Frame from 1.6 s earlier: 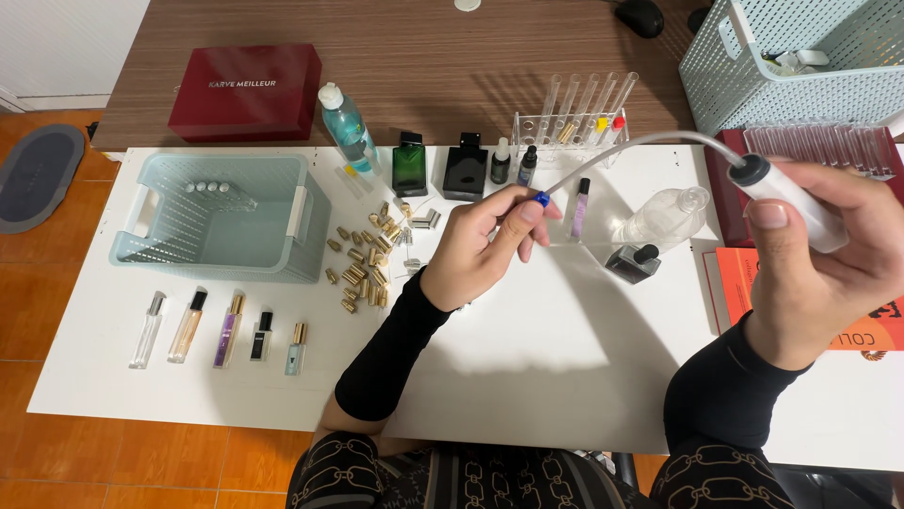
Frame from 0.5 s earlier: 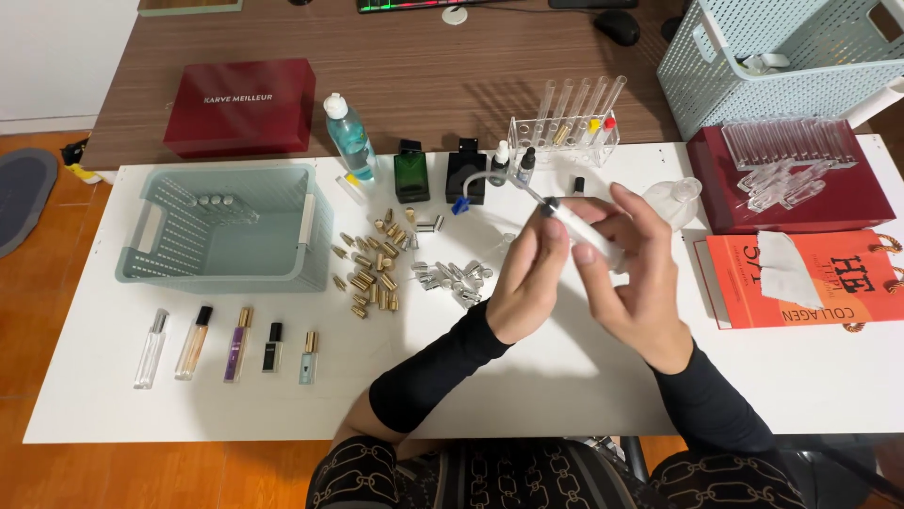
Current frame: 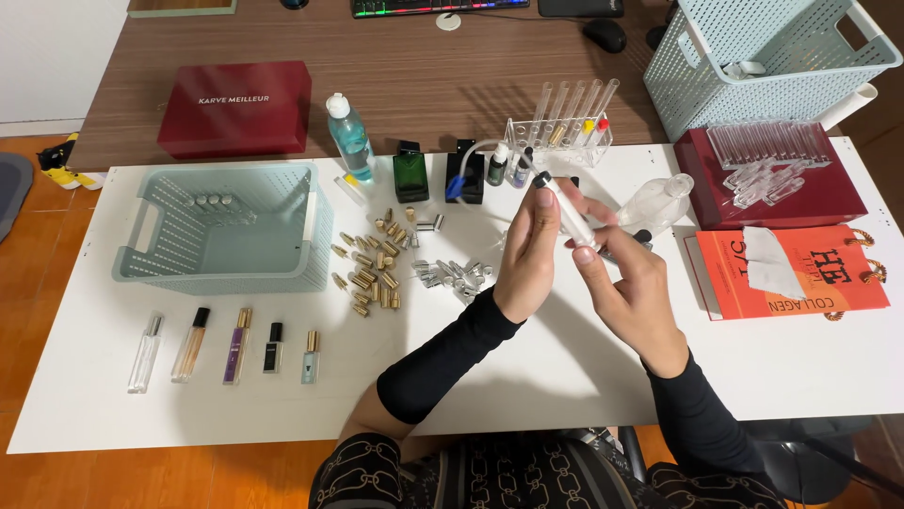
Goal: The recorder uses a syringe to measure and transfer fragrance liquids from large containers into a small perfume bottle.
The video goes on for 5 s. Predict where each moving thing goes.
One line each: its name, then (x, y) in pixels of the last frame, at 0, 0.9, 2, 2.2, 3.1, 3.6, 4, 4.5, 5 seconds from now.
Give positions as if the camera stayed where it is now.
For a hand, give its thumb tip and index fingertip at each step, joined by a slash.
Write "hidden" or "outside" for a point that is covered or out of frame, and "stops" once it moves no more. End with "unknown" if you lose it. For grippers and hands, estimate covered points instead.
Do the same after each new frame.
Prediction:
clear plastic syringe: (568, 211) (545, 236) (591, 225) (674, 242) (733, 143) (716, 163) (702, 172) (700, 166) (693, 188)
clear tube with blue clamp: (455, 187) (461, 174) (495, 192) (521, 188) (585, 285) (572, 285) (568, 288) (570, 290) (570, 303)
left hand: (542, 194)/(578, 200) (510, 179)/(543, 207) (536, 172)/(583, 181) (580, 203)/(619, 206) (600, 201)/(604, 192) (601, 200)/(604, 192) (602, 208)/(602, 198) (601, 209)/(601, 195) (605, 222)/(614, 221)
right hand: (577, 250)/(583, 249) (562, 295)/(568, 298) (573, 251)/(620, 183) (655, 231)/(657, 192) (747, 145)/(732, 158) (844, 152)/(734, 179) (838, 143)/(732, 181) (804, 132)/(729, 178) (814, 142)/(726, 190)

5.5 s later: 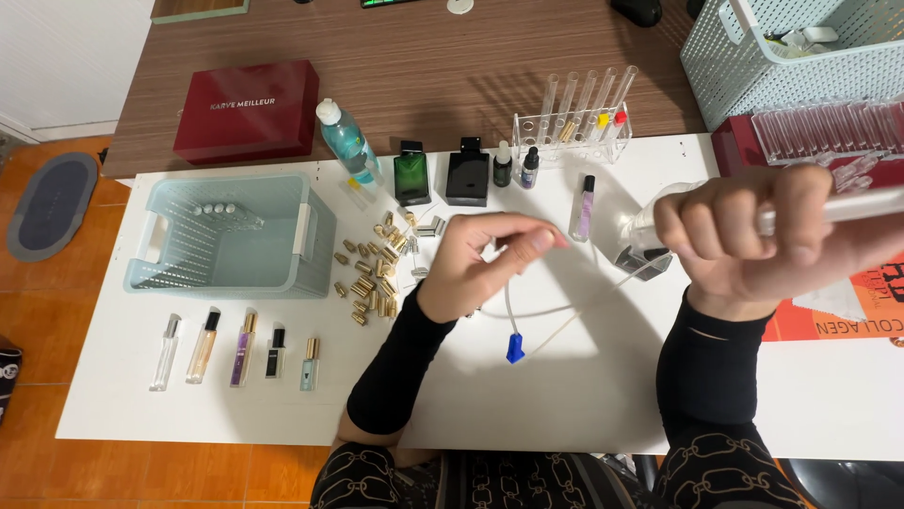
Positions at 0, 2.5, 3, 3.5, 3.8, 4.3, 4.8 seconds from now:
clear plastic syringe: (756, 219) (559, 260) (559, 258) (577, 256) (594, 253) (585, 261) (573, 247)
clear tube with blue clamp: (516, 348) (507, 227) (507, 226) (521, 223) (536, 211) (526, 223) (520, 231)
right hand: outside/(801, 253) (559, 271)/(544, 250) (561, 268)/(545, 248) (574, 269)/(548, 248) (593, 259)/(558, 239) (566, 278)/(549, 241) (531, 259)/(540, 236)

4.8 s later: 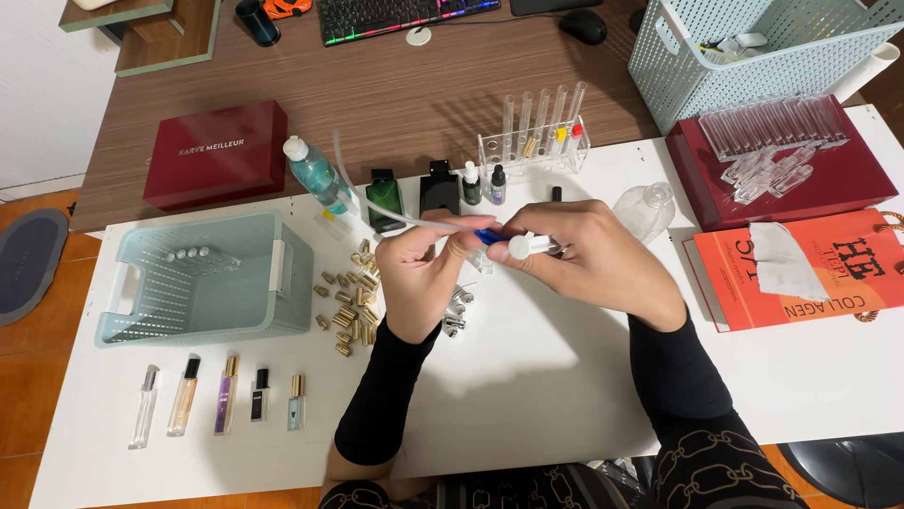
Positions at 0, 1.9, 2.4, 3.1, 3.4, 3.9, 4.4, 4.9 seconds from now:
clear plastic syringe: (535, 246) hidden hidden (780, 125) (738, 108) (724, 112) (717, 117) (676, 177)
clear tube with blue clamp: (487, 236) (516, 276) stops
small clear glass perfume bottle: (480, 263) (487, 248) (498, 224) (501, 182) (490, 186) (493, 182) (498, 181) (527, 221)
left hand: (471, 233)/(482, 222) (493, 273)/(495, 240) (509, 235)/(496, 219) (507, 200)/(497, 161) (500, 203)/(488, 174) (502, 198)/(488, 169) (510, 201)/(494, 171) (537, 243)/(526, 213)

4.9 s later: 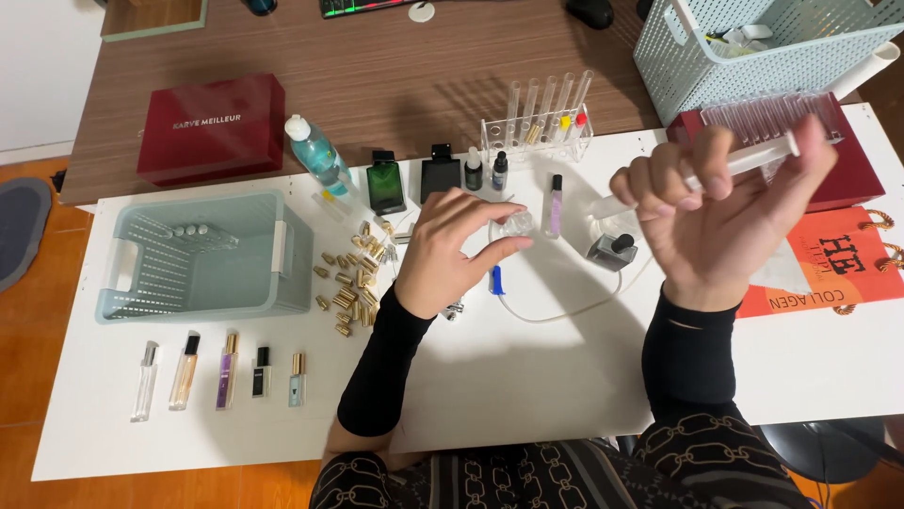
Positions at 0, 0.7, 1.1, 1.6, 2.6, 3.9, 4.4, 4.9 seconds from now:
clear plastic syringe: (678, 181) (619, 195) (604, 198) (596, 204) (576, 217) (593, 215) (609, 208) (617, 197)
small clear glass perfume bottle: (517, 223) (538, 237) (540, 240) (539, 243) (533, 249) (533, 260) (527, 265) (516, 274)
left hand: (527, 246)/(517, 214) (537, 264)/(530, 231) (538, 266)/(529, 235) (538, 268)/(528, 237) (536, 269)/(527, 239) (534, 270)/(527, 253) (517, 283)/(518, 248) (487, 237)/(481, 217)
right hand: (827, 148)/(724, 222) (722, 138)/(661, 209) (686, 135)/(640, 211) (668, 141)/(644, 210) (614, 168)/(603, 183) (581, 232)/(578, 196) (597, 219)/(604, 178) (602, 206)/(614, 168)

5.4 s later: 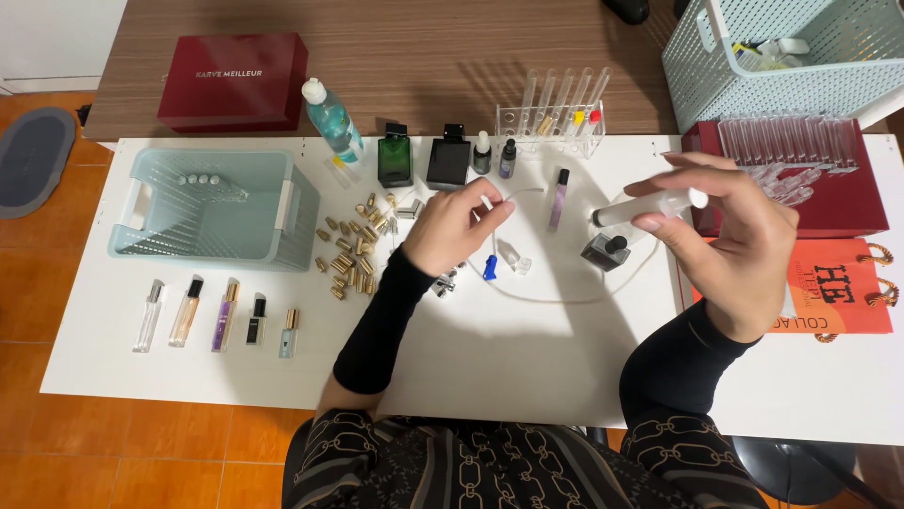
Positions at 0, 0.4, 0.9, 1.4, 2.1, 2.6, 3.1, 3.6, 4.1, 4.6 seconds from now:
clear plastic syringe: (646, 208) (631, 227) (587, 248) (570, 248) (551, 253) (548, 244) (551, 238) (550, 238) (544, 244) (536, 248)
clear tube with blue clamp: (490, 267) (469, 273) (459, 273) (430, 272) (448, 277) (451, 273) (444, 278) (446, 285) (453, 271) (458, 265)
left hand: (508, 209)/(494, 209) (474, 237)/(487, 220) (453, 229)/(465, 214) (447, 231)/(455, 219) (469, 239)/(474, 224) (471, 232)/(472, 220) (473, 233)/(473, 221) (476, 232)/(476, 221) (466, 223)/(471, 226) (453, 219)/(469, 226)
right hand: (632, 213)/(661, 181) (620, 245)/(674, 219) (598, 247)/(598, 228) (552, 260)/(565, 227) (538, 264)/(545, 232) (535, 256)/(538, 227) (531, 250)/(538, 221) (533, 248)/(537, 220) (524, 256)/(530, 228) (518, 258)/(525, 233)

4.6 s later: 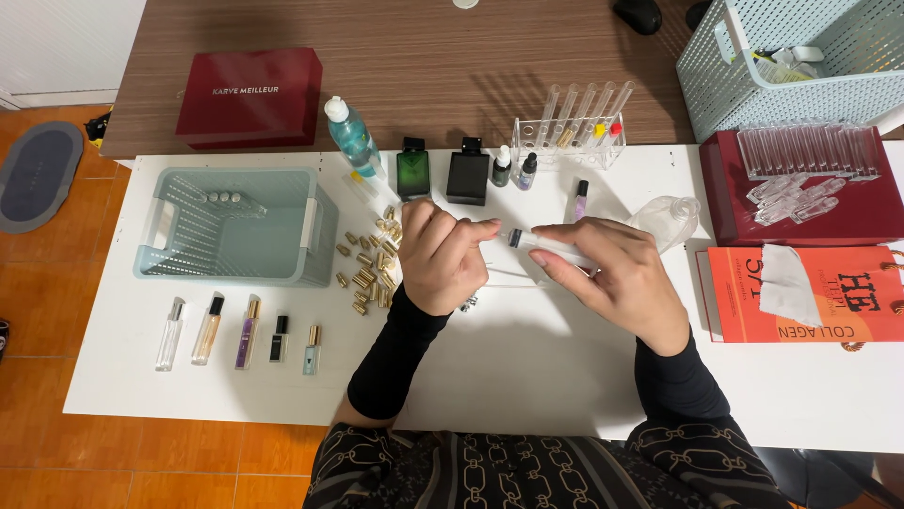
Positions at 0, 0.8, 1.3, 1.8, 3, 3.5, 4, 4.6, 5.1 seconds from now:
clear plastic syringe: (558, 249) (739, 225) (733, 227) (737, 223) (591, 266) (542, 274) (532, 260) (563, 276) (589, 269)
clear tube with blue clamp: (480, 266) (524, 241) (519, 236) (523, 225) (449, 276) (416, 276) (404, 255) (480, 157) (523, 183)
left hand: (472, 220)/(490, 227) (516, 239)/(524, 250) (523, 243)/(532, 237) (514, 241)/(531, 190) (549, 284)/(562, 250) (505, 265)/(538, 247) (503, 248)/(535, 238) (541, 248)/(578, 269) (575, 224)/(603, 252)
right hand: (539, 259)/(546, 233) (723, 221)/(729, 205) (723, 221)/(727, 207) (729, 212)/(733, 203) (587, 267)/(593, 235) (541, 309)/(550, 246) (555, 291)/(573, 278) (574, 320)/(581, 318) (594, 323)/(596, 323)

